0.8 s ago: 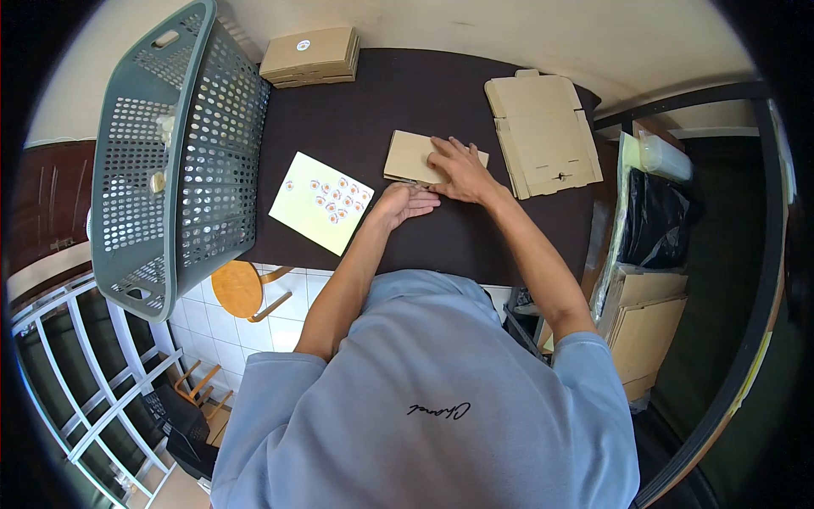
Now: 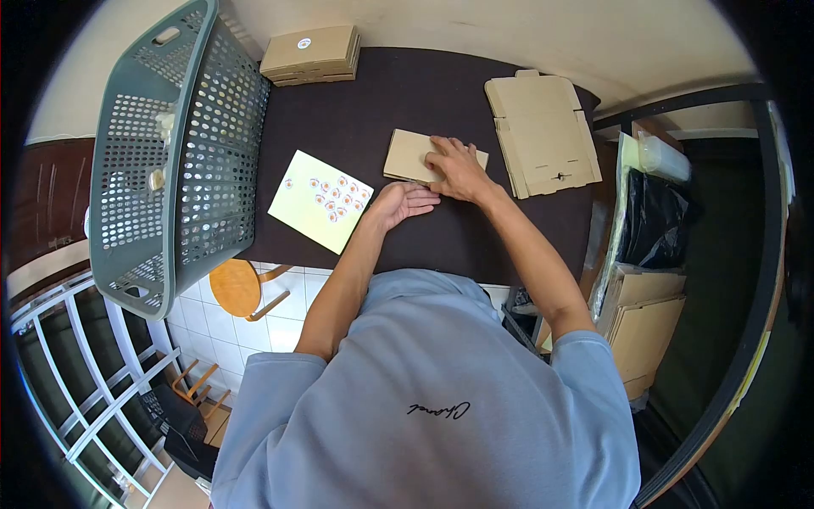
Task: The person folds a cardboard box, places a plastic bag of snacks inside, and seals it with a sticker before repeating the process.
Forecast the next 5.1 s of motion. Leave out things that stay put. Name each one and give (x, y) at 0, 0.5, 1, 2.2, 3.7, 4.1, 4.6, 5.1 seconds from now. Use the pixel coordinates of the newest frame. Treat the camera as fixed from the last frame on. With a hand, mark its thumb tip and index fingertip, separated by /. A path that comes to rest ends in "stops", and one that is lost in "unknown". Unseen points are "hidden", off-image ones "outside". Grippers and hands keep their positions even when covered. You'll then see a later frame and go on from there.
folded brown cardboard box: (432, 159) (432, 159) (431, 159) (430, 159) (389, 175) (389, 175) (389, 175) (400, 172)
left hand: (413, 181)/(430, 186) (417, 182)/(428, 187) (417, 183)/(427, 187) (417, 186)/(427, 187) (349, 183)/(382, 152) (346, 183)/(384, 153) (348, 184)/(381, 150) (373, 202)/(330, 137)
right hand: (435, 186)/(432, 165) (437, 189)/(433, 162) (435, 184)/(433, 163) (435, 186)/(431, 161) (397, 210)/(418, 174) (396, 206)/(417, 175) (388, 214)/(417, 175) (397, 205)/(428, 170)

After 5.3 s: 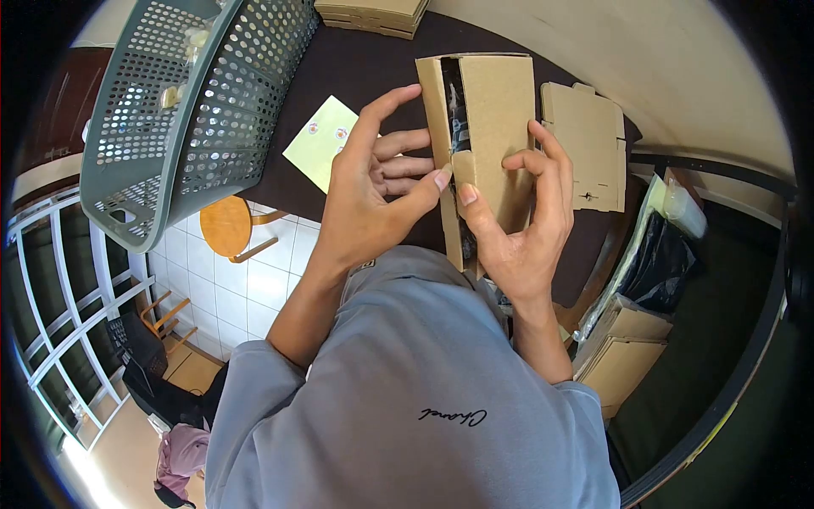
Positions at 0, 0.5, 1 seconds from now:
left hand: (443, 173)/(411, 90) (451, 174)/(424, 98) (462, 173)/(427, 97)

